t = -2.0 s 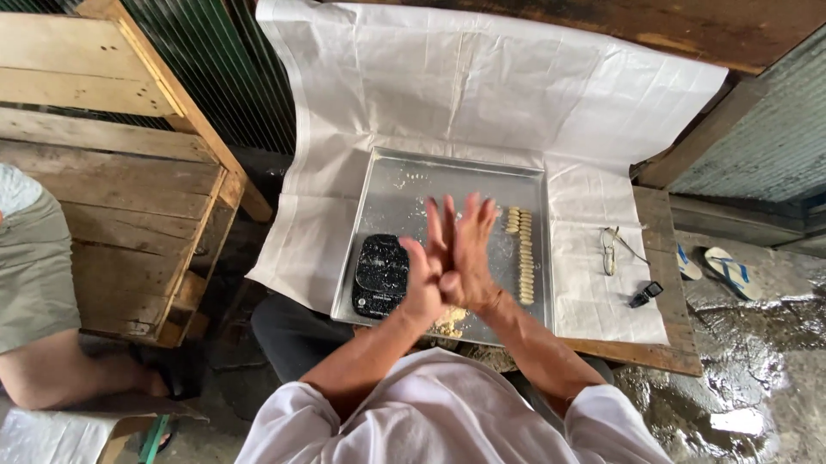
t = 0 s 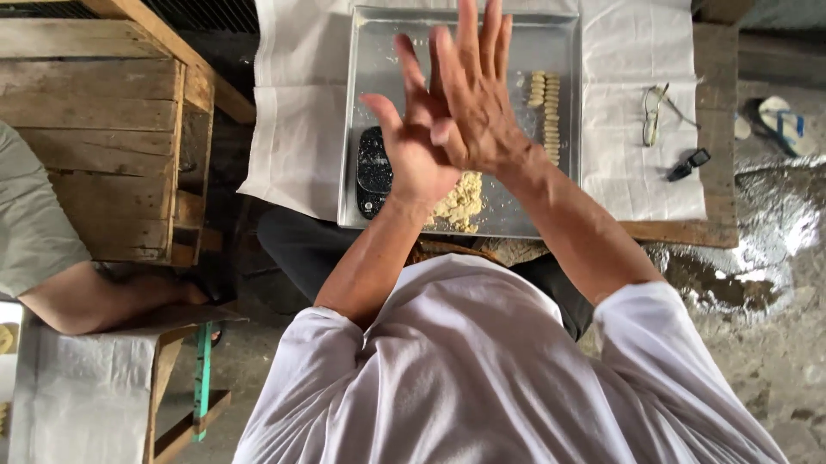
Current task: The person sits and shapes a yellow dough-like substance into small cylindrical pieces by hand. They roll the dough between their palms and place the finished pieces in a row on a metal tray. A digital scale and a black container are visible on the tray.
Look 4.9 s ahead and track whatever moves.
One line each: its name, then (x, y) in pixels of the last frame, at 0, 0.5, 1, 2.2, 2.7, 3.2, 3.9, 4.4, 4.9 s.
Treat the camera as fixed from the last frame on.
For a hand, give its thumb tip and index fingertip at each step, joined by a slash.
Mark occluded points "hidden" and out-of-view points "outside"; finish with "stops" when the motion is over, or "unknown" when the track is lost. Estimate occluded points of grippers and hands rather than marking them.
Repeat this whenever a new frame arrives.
left hand: (370, 99)/(408, 36) (404, 73)/(418, 11) (384, 54)/(468, 7) (410, 102)/(452, 70) (359, 181)/(382, 161) (341, 184)/(362, 172) (338, 189)/(362, 181) (442, 212)/(440, 196) (444, 206)/(450, 205)
right hand: (424, 132)/(438, 36) (387, 200)/(379, 91) (402, 90)/(415, 13) (458, 148)/(455, 138) (532, 118)/(530, 115) (528, 111)/(530, 105) (531, 100)/(530, 95) (494, 165)/(493, 164) (451, 192)/(455, 177)

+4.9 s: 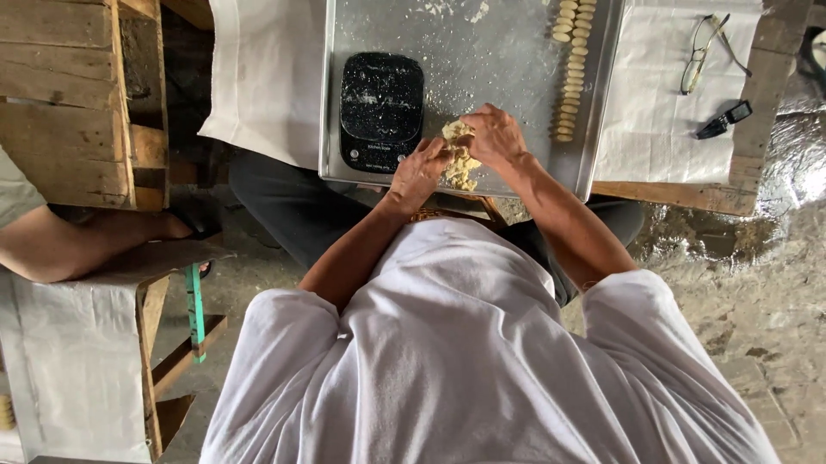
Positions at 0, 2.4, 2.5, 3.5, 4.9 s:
small yellow dough lump: (456, 131) (392, 100) (392, 100) (395, 100) (456, 129)
left hand: (445, 159)/(453, 158) (376, 105)/(378, 97) (392, 120)/(394, 114) (411, 112)/(414, 106) (453, 125)/(446, 127)
right hand: (455, 139)/(461, 121) (467, 116)/(474, 121) (458, 131)/(456, 131) (457, 121)/(452, 113) (465, 127)/(452, 136)

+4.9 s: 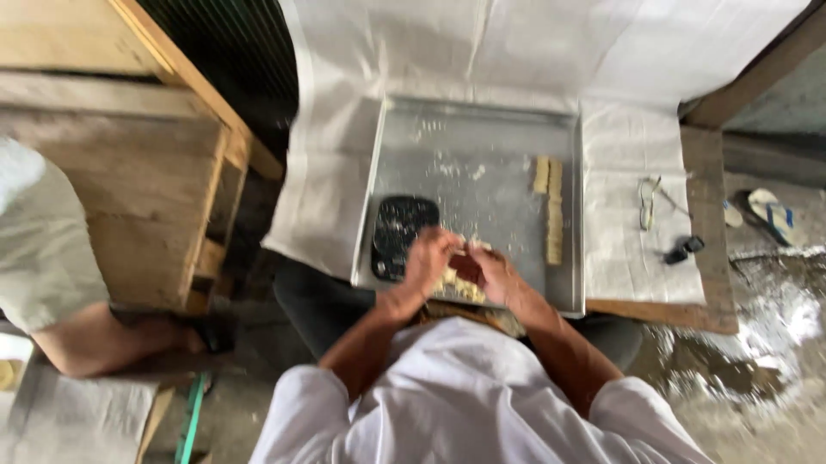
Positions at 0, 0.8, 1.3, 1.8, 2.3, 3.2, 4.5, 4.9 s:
left hand: (459, 242)/(453, 245) (470, 256)/(473, 260) (471, 251)/(471, 253) (467, 251)/(472, 248) (473, 246)/(465, 249) (478, 255)/(473, 248) (464, 247)/(462, 257) (464, 244)/(458, 252)
right hand: (468, 244)/(458, 251) (468, 250)/(464, 251) (478, 234)/(471, 239) (468, 240)/(478, 230) (473, 242)/(467, 249) (478, 247)/(472, 259) (470, 245)/(466, 247) (460, 246)/(461, 244)

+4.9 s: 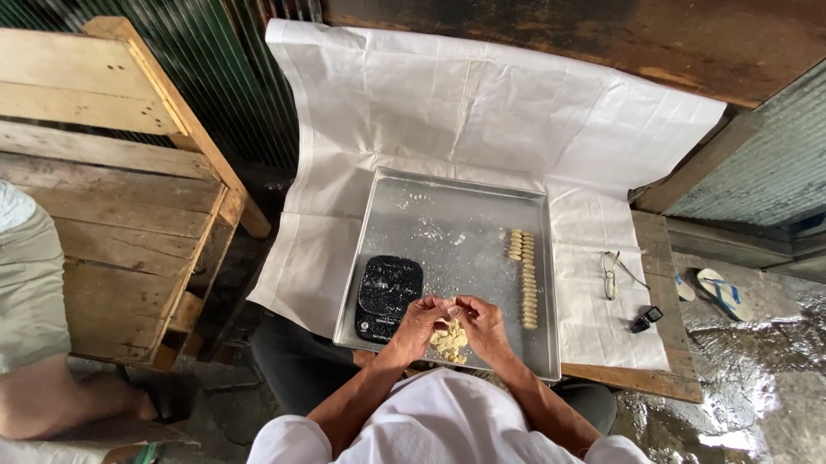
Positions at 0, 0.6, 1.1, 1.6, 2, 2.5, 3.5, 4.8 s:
small yellow dough lump: (453, 307) (457, 307) (467, 310) (464, 312) (466, 308) (468, 309) (474, 311) (456, 312)
left hand: (456, 304)/(449, 311) (453, 296)/(456, 308) (462, 305)/(463, 316) (466, 315)/(463, 317) (465, 314)/(462, 308) (464, 318)/(468, 300) (470, 316)/(468, 304) (461, 324)/(452, 317)
right hand: (451, 305)/(452, 304) (460, 303)/(462, 298) (472, 305)/(469, 312) (474, 308)/(467, 316) (470, 305)/(463, 312) (466, 309)/(460, 310) (472, 309)/(466, 309) (463, 311)/(458, 316)

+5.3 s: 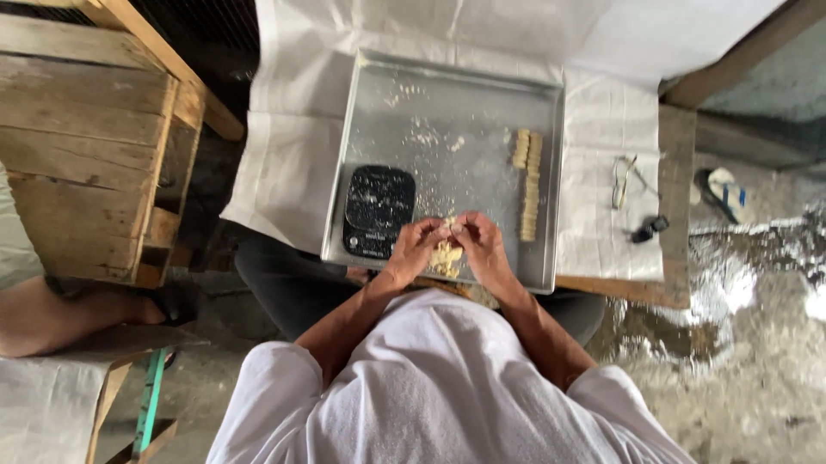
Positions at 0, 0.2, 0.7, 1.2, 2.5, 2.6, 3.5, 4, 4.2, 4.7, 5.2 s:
small yellow dough lump: (450, 226) (452, 225) (460, 231) (456, 232) (455, 248) (452, 249) (444, 227) (446, 225) (443, 222) (452, 226) (460, 231)
left hand: (450, 228)/(452, 235) (451, 226)/(449, 235) (468, 238)/(462, 224) (459, 233)/(457, 230) (458, 254)/(458, 245) (454, 254)/(452, 252) (447, 229)/(441, 224) (449, 237)/(444, 228) (441, 227)/(435, 225) (453, 235)/(447, 226) (462, 248)/(457, 234)
right hand: (458, 222)/(459, 227) (459, 221)/(458, 227) (463, 223)/(453, 242) (461, 229)/(453, 231) (461, 243)/(453, 254) (458, 244)/(452, 256) (449, 223)/(447, 225) (452, 222)/(445, 237) (447, 215)/(437, 232) (456, 222)/(447, 243) (465, 228)/(454, 240)

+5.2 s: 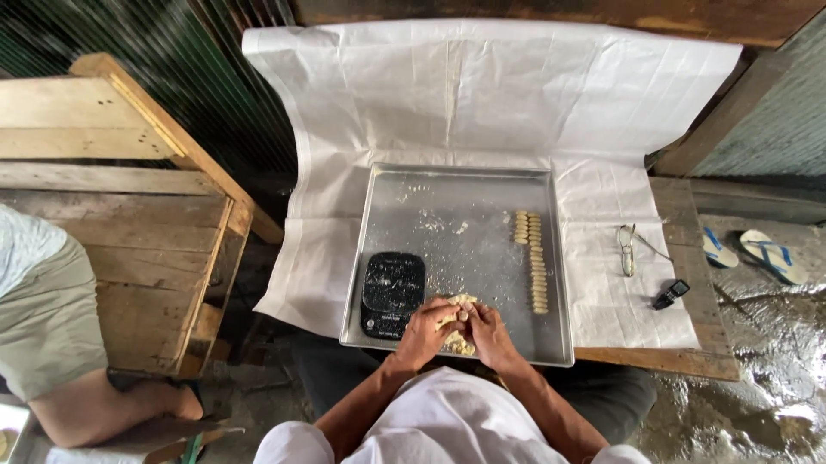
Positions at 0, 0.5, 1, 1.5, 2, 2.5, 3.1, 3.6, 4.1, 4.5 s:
small yellow dough lump: (463, 307) (460, 302) (447, 303) (444, 302) (452, 300) (459, 304) (456, 311) (448, 308) (450, 313) (448, 301)
left hand: (466, 322)/(460, 310) (463, 307)/(456, 305) (445, 304)/(442, 308) (440, 305)/(441, 306) (447, 307)/(447, 304) (459, 316)/(453, 308) (458, 322)/(455, 316) (444, 314)/(444, 326) (447, 315)/(446, 320) (448, 313)/(451, 318)
right hand: (468, 304)/(460, 316) (463, 299)/(456, 311) (451, 300)/(445, 312) (449, 305)/(446, 316) (452, 304)/(452, 308) (457, 305)/(458, 303) (455, 314)/(455, 314) (450, 312)/(445, 319) (445, 318)/(445, 309) (458, 308)/(451, 306)

